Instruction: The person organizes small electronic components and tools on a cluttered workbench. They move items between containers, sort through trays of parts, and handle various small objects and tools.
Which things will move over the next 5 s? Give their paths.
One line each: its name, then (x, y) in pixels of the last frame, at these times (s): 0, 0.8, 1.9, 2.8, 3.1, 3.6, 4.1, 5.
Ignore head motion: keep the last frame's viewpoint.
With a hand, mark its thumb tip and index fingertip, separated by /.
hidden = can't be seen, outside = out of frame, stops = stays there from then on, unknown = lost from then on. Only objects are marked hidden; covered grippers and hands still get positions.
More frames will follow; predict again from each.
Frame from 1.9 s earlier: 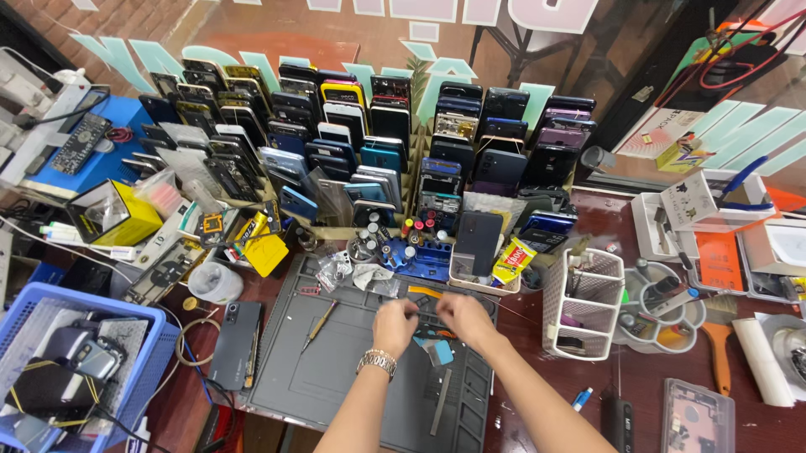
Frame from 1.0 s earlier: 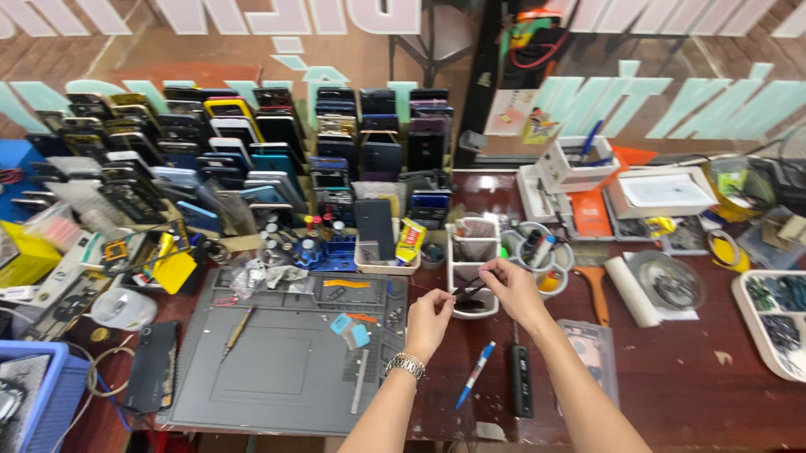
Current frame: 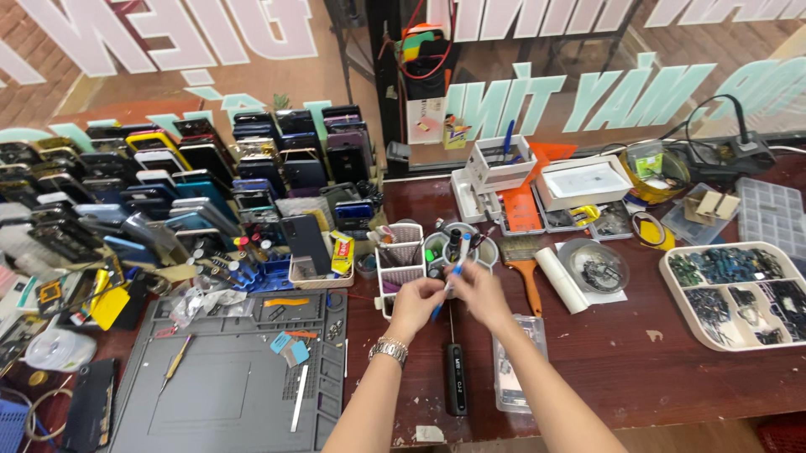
blue and white pen: (448, 287) (481, 241) (471, 245) stops
orange-handled paintbrush: (525, 268) (525, 268) (502, 244) (404, 220) stops
black electric screwdriver: (456, 377) (456, 377) (456, 377) (456, 377) (456, 377) (459, 386) (460, 340) (508, 250)
left hand: (444, 294)/(444, 288) (462, 260)/(463, 260) (501, 254)/(497, 255) (409, 233)/(408, 228) (441, 296)/(443, 298) (452, 340)/(447, 337) (445, 314)/(447, 309) (461, 299)/(466, 297)
right hand: (449, 277)/(447, 270) (485, 247)/(491, 231) (521, 258)/(520, 249) (430, 217)/(437, 194) (453, 284)/(454, 294) (447, 359)/(460, 345) (463, 351)/(464, 336) (508, 243)/(522, 231)

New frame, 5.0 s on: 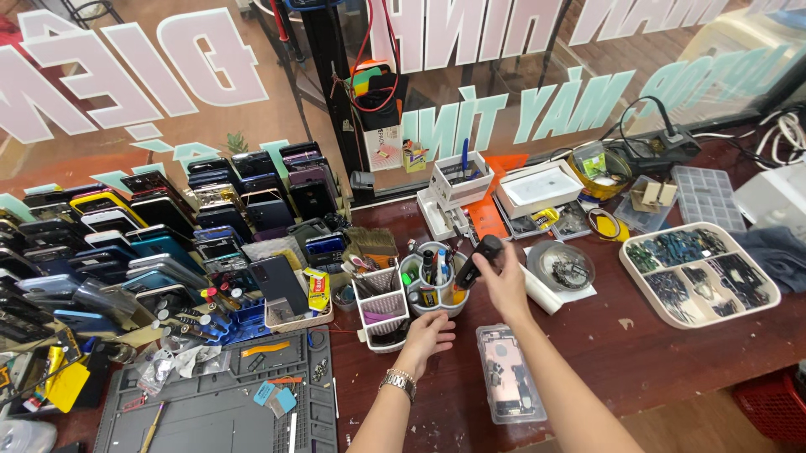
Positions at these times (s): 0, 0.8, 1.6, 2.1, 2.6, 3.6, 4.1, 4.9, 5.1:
black electric screwdriver: (477, 262) (477, 263) (409, 233) (382, 248) (380, 246) (369, 284) (364, 306) stops
left hand: (442, 315)/(446, 312) (435, 305)/(440, 305) (371, 298)/(387, 305) (357, 314)/(370, 316) (357, 313)/(370, 315) (362, 276)/(354, 272) (377, 304)/(348, 286) (329, 332)/(317, 327) (296, 349)/(288, 343)
right hand: (476, 255)/(488, 240) (457, 274)/(476, 261) (392, 251)/(407, 227) (372, 267)/(393, 243) (372, 264)/(396, 236) (405, 273)/(404, 293) (401, 299)/(403, 304) (355, 331)/(353, 325) (340, 334)/(341, 321)

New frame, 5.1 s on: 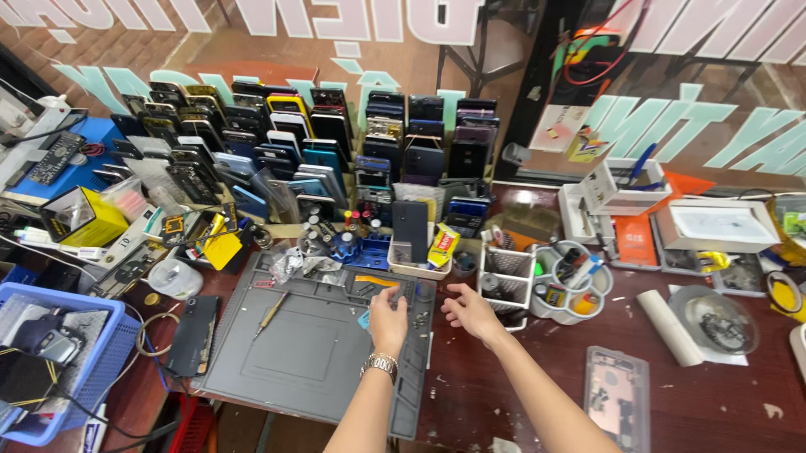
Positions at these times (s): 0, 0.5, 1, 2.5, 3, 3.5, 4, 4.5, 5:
light blue pry card: (387, 332) (377, 323) (394, 312) (364, 243) hidden hidden hidden hidden hidden
light blue printed pry card: (364, 321) (367, 312) (368, 304) (371, 246) hidden hidden hidden hidden hidden
left hand: (403, 299)/(396, 290) (372, 317)/(365, 306) (378, 311)/(372, 303) (366, 268)/(374, 268) (371, 273)/(377, 269) (339, 284)/(348, 282) (276, 267)/(272, 263) (283, 268)/(280, 268) (280, 264)/(279, 269)
right hand: (448, 303)/(449, 290) (384, 336)/(393, 320) (395, 321)/(404, 316) (382, 257)/(386, 253) (374, 249)/(371, 239) (345, 266)/(347, 258) (296, 270)/(294, 260) (285, 267)/(296, 261) (302, 269)/(307, 265)

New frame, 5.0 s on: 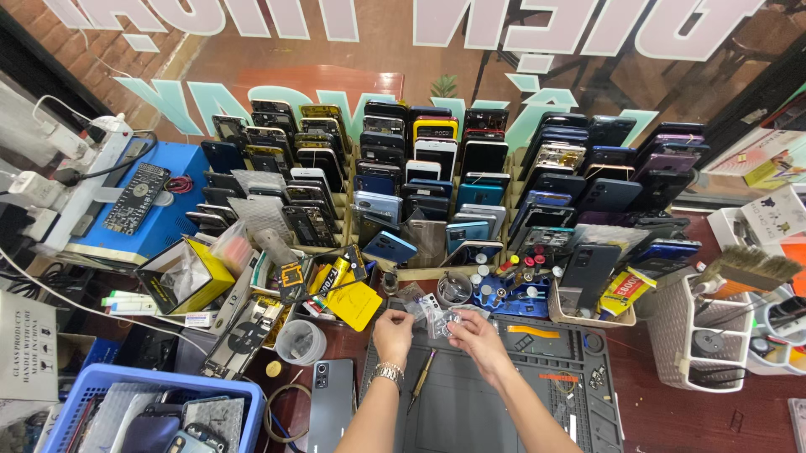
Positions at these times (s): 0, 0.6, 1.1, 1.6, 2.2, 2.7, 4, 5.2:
slim gold screwdriver: (422, 377) (422, 377) (422, 377) (422, 377) (422, 377) (422, 377) (549, 295) (565, 282)
small clear plastic parts bag: (432, 316) (433, 317) (449, 289) hidden hidden (447, 291) stops
left hand: (411, 316)/(407, 320) (431, 314)/(430, 313) (423, 328)/(417, 314) (415, 297)/(410, 298) (424, 306)/(427, 302) (407, 309)/(411, 307) (488, 319)/(480, 307) (536, 320)/(529, 298)
right hand: (452, 326)/(452, 318) (440, 324)/(446, 314) (450, 301)/(451, 300) (432, 307)/(432, 290) (448, 320)/(438, 316) (454, 293)/(444, 282) (551, 300)/(546, 292) (565, 286)/(564, 279)

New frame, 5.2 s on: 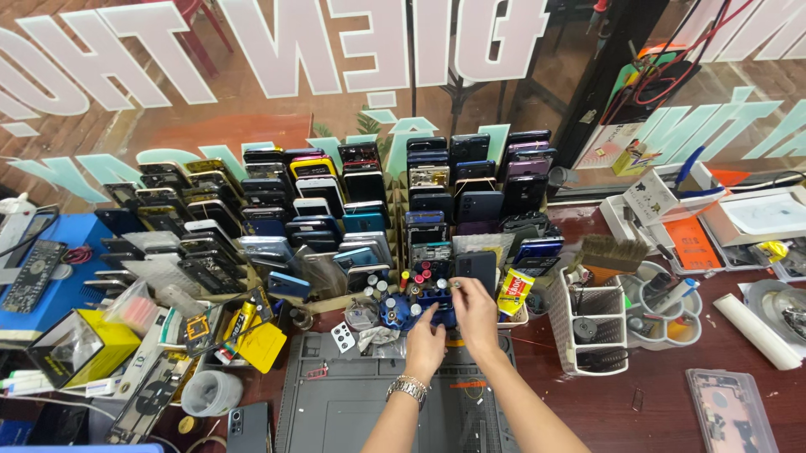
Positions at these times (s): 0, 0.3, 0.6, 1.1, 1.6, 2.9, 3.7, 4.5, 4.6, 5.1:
yellow-orange flex cable: (455, 342) (455, 342) (455, 342) (455, 342) (457, 335) (427, 354) (462, 347) stops
small dark red component: (316, 372) (316, 372) (316, 372) (316, 372) (316, 372) (316, 372) (314, 369) (429, 356) (430, 348) (436, 348)
left hand: (442, 327)/(437, 306) (443, 319)/(441, 304) (438, 337)/(438, 335) (431, 367)/(426, 358) (434, 357)/(427, 348) (412, 359)/(405, 350) (310, 376)/(307, 370) (418, 366)/(415, 358) (425, 370)/(424, 364) (461, 388)/(458, 384)
right hand: (455, 289)/(454, 283) (455, 290)/(456, 281) (474, 304)/(475, 296) (450, 345)/(451, 329) (474, 344)/(478, 335) (432, 338)/(435, 333) (329, 378)/(328, 360) (438, 356)/(434, 350) (446, 351)/(440, 343) (479, 383)/(482, 376)

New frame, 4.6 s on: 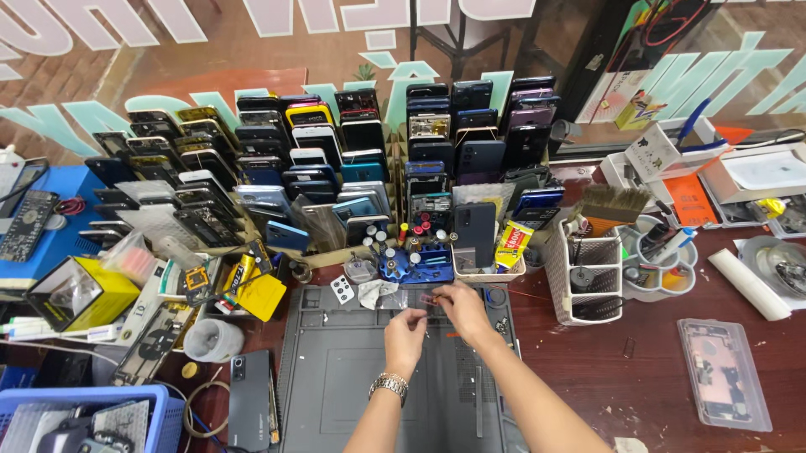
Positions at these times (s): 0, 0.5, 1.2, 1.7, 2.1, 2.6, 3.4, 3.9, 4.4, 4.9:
flat metal strip: (479, 401) (479, 401) (479, 401) (494, 403) (496, 375) (650, 305) (675, 252) (671, 268) (622, 284) (699, 251)
red-orange flex strip: (452, 335) (469, 331) (439, 302) (443, 309) stops
left hand: (424, 320)/(423, 315) (458, 336)/(456, 332) (444, 326)/(435, 318) (477, 380)/(471, 374) (497, 361)/(488, 361) (602, 308)/(601, 302) (613, 294)/(614, 294) (598, 300)/(598, 300) (602, 287)/(598, 280) (573, 284)/(572, 286)
right hand: (444, 301)/(439, 293) (476, 332)/(479, 325) (497, 336)/(497, 325) (479, 364)/(486, 360) (491, 345)/(491, 338) (651, 286)/(650, 285) (648, 282)/(654, 272) (647, 271)/(650, 265) (606, 264)/(605, 256) (692, 238)/(684, 237)

